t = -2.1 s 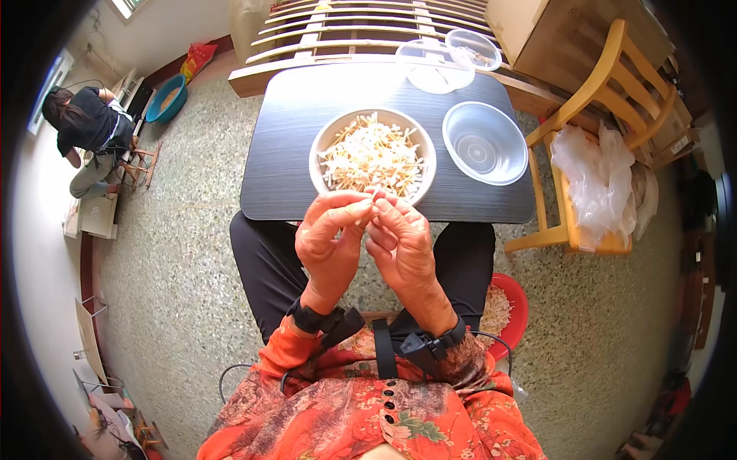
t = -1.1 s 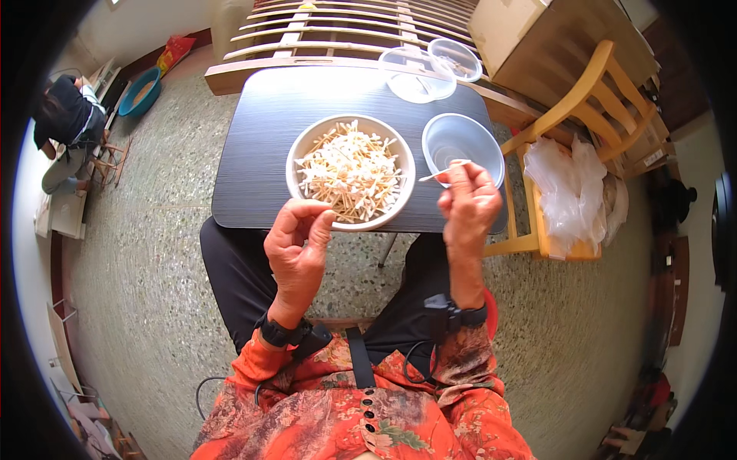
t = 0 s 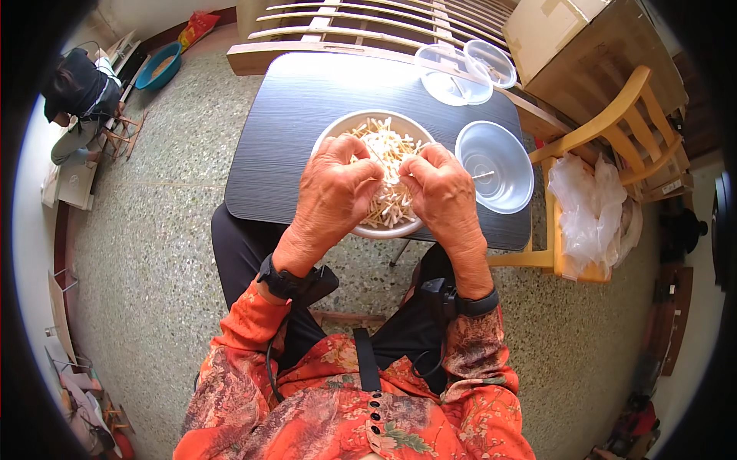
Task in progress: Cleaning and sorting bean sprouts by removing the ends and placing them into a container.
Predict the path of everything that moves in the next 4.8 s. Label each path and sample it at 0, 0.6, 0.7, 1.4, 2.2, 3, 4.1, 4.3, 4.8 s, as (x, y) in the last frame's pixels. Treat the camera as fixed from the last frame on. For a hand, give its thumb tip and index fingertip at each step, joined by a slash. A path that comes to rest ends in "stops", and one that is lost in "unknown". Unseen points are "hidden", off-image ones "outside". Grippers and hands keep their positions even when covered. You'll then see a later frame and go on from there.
wooden cotton swab: (391, 176) (388, 179) (388, 179) (407, 194) (388, 210) (375, 240) (380, 251) (393, 250) (393, 247)
left hand: (375, 179)/(377, 175) (367, 182)/(366, 171) (368, 183)/(366, 172) (380, 215)/(375, 201) (376, 227)/(372, 208) (375, 249)/(370, 245) (380, 264)/(366, 257) (380, 263)/(362, 248) (376, 254)/(363, 244)
right hand: (410, 176)/(411, 170) (405, 184)/(405, 181) (405, 184)/(405, 180) (403, 200)/(405, 198) (407, 207)/(398, 201) (395, 226)/(376, 226) (391, 245)/(377, 241) (397, 252)/(399, 245) (389, 251)/(402, 245)

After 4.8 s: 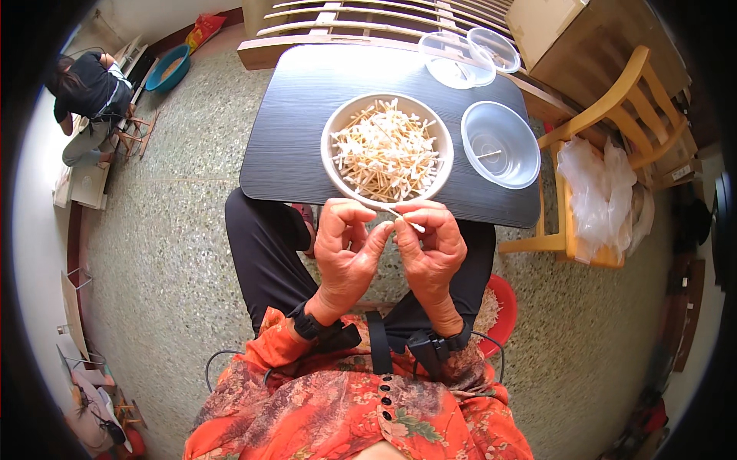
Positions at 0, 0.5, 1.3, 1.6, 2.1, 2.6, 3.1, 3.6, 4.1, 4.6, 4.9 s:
wooden cotton swab: (403, 219) (397, 213) (386, 199) (386, 183) (402, 183) (382, 202) (392, 201) (501, 153) (492, 149) stops
left hand: (386, 227)/(374, 215) (378, 212)/(381, 206) (381, 207)/(382, 201) (381, 192)/(390, 193) (385, 194)/(394, 187) (370, 206)/(374, 208) (384, 207)/(385, 191) (366, 187)/(368, 189) (346, 167)/(345, 159) (340, 159)/(336, 153) (346, 172)/(339, 168)
right hand: (399, 223)/(411, 217) (400, 218)/(403, 212) (406, 200)/(400, 200) (410, 190)/(407, 192) (414, 192)/(409, 193) (396, 204)/(395, 207) (413, 200)/(411, 199) (511, 149)/(516, 145) (338, 325)/(332, 320) (273, 344)/(268, 338) (273, 373)/(273, 370)

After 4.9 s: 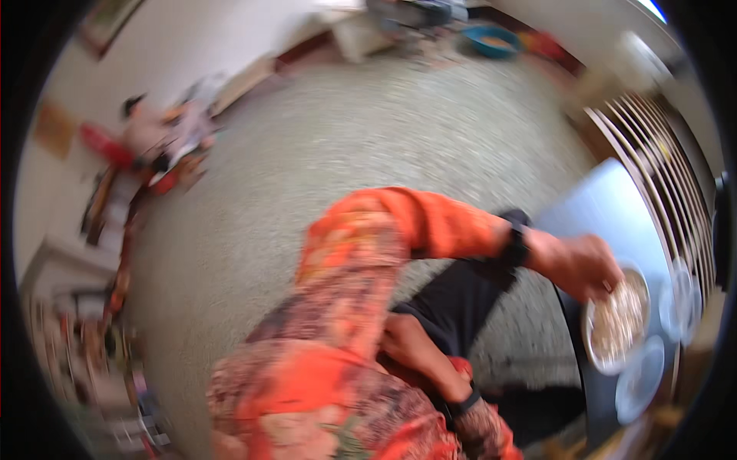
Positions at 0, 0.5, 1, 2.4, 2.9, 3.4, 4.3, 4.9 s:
wooden cotton swab: hidden hidden hidden hidden (629, 317) (624, 327) (622, 338) (603, 337)
left hand: (602, 300)/(602, 292) (592, 308)/(597, 306) (594, 317)/(599, 317) (579, 262)/(588, 263) (607, 293)/(610, 287) (610, 284)/(612, 279) (611, 295)/(616, 289) (593, 336)/(598, 326)
right hand: (372, 335)/(373, 332) (483, 380)/(491, 374) (620, 321)/(620, 319) (612, 260)/(615, 254) (628, 321)/(628, 315) (626, 330)/(625, 326) (616, 334)/(615, 332) (605, 343)/(605, 341)

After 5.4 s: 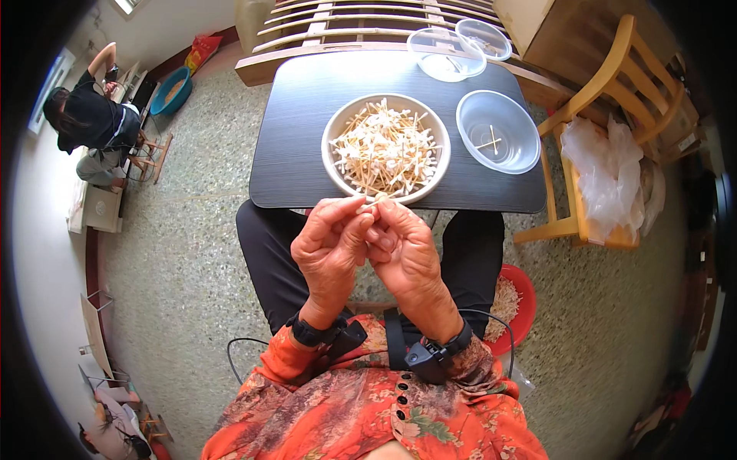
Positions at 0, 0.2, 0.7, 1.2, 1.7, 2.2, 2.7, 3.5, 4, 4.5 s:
wooden cotton swab: (373, 202) (367, 213) (369, 222) (380, 220) (382, 199) (391, 195) (394, 194) (379, 189) (378, 195) (385, 195)
left hand: (367, 218)/(361, 200) (360, 226)/(355, 220) (373, 244)/(354, 230) (371, 236)/(363, 230) (372, 214)/(366, 210) (374, 205)/(366, 192) (361, 194)/(375, 192) (363, 189)/(373, 181) (371, 197)/(370, 191) (368, 194)/(364, 202)
right hand: (388, 198)/(380, 209) (377, 207)/(371, 219) (373, 219)/(363, 221) (379, 223)/(371, 220) (395, 197)/(391, 195) (405, 193)/(403, 192) (406, 201)/(408, 195) (401, 197)/(404, 185) (394, 198)/(383, 196) (399, 202)/(395, 195)

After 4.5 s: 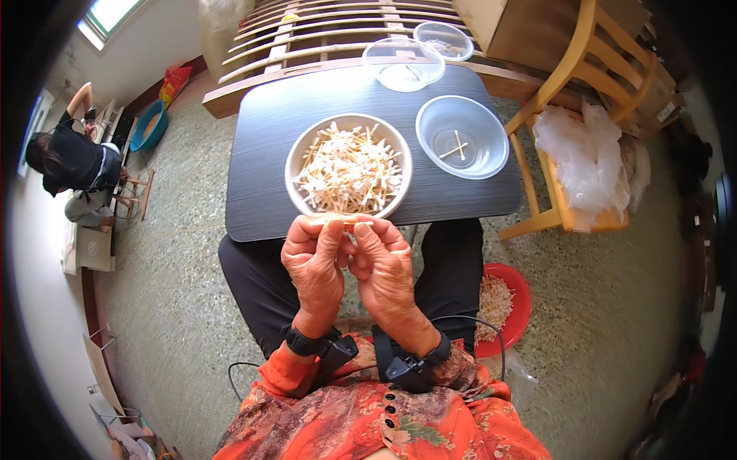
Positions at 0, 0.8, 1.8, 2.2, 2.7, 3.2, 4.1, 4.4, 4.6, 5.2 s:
wooden cotton swab: (346, 222) (460, 144) stops
wooden cotton swab: hidden hidden (379, 165) (399, 174) (363, 199) (350, 212) (350, 230) (342, 227) (333, 226) (341, 231)
left hand: (330, 222)/(328, 230) (364, 233)/(357, 221) (346, 230)/(341, 224) (338, 227)/(335, 220) (335, 221)/(336, 210) (317, 226)/(319, 213) (349, 241)/(345, 227) (338, 237)/(340, 227) (329, 232)/(331, 219) (328, 241)/(328, 225)
right hand: (362, 226)/(358, 219) (482, 140)/(488, 139) (369, 174)/(372, 168) (405, 170)/(398, 167) (375, 193)/(367, 189) (358, 208)/(350, 205) (369, 217)/(363, 231) (359, 222)/(355, 235) (348, 232)/(347, 230) (354, 230)/(347, 238)

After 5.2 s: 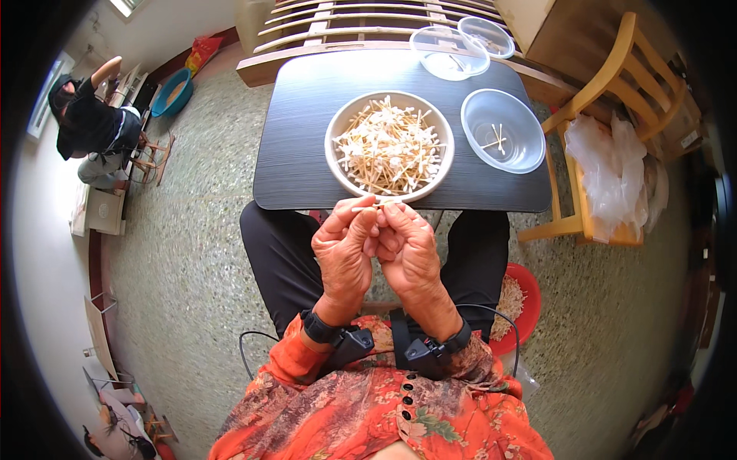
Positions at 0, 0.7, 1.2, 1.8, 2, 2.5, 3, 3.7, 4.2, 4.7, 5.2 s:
wooden cotton swab: (378, 207) (377, 220) (356, 205) (380, 225) (386, 224) (443, 190) (492, 141) stops
wooden cotton swab: hidden hidden hidden hidden hidden hidden hidden hidden hidden (405, 171) (389, 194)
left hand: (368, 213)/(368, 198) (377, 225)/(378, 212) (350, 199)/(333, 172) (369, 214)/(374, 208) (371, 215)/(378, 220) (388, 217)/(383, 217) (385, 205)/(379, 200) (392, 209)/(388, 203) (392, 207)/(389, 201) (379, 198)/(376, 192) (386, 209)/(380, 197)
right hand: (396, 205)/(388, 213) (393, 207)/(386, 216) (397, 226)/(402, 239) (390, 233)/(397, 223) (385, 235)/(391, 222) (445, 187)/(453, 185) (512, 126)/(518, 133) (386, 123)/(385, 122) (397, 130)/(401, 128) (405, 165)/(401, 162) (397, 189)/(393, 188)

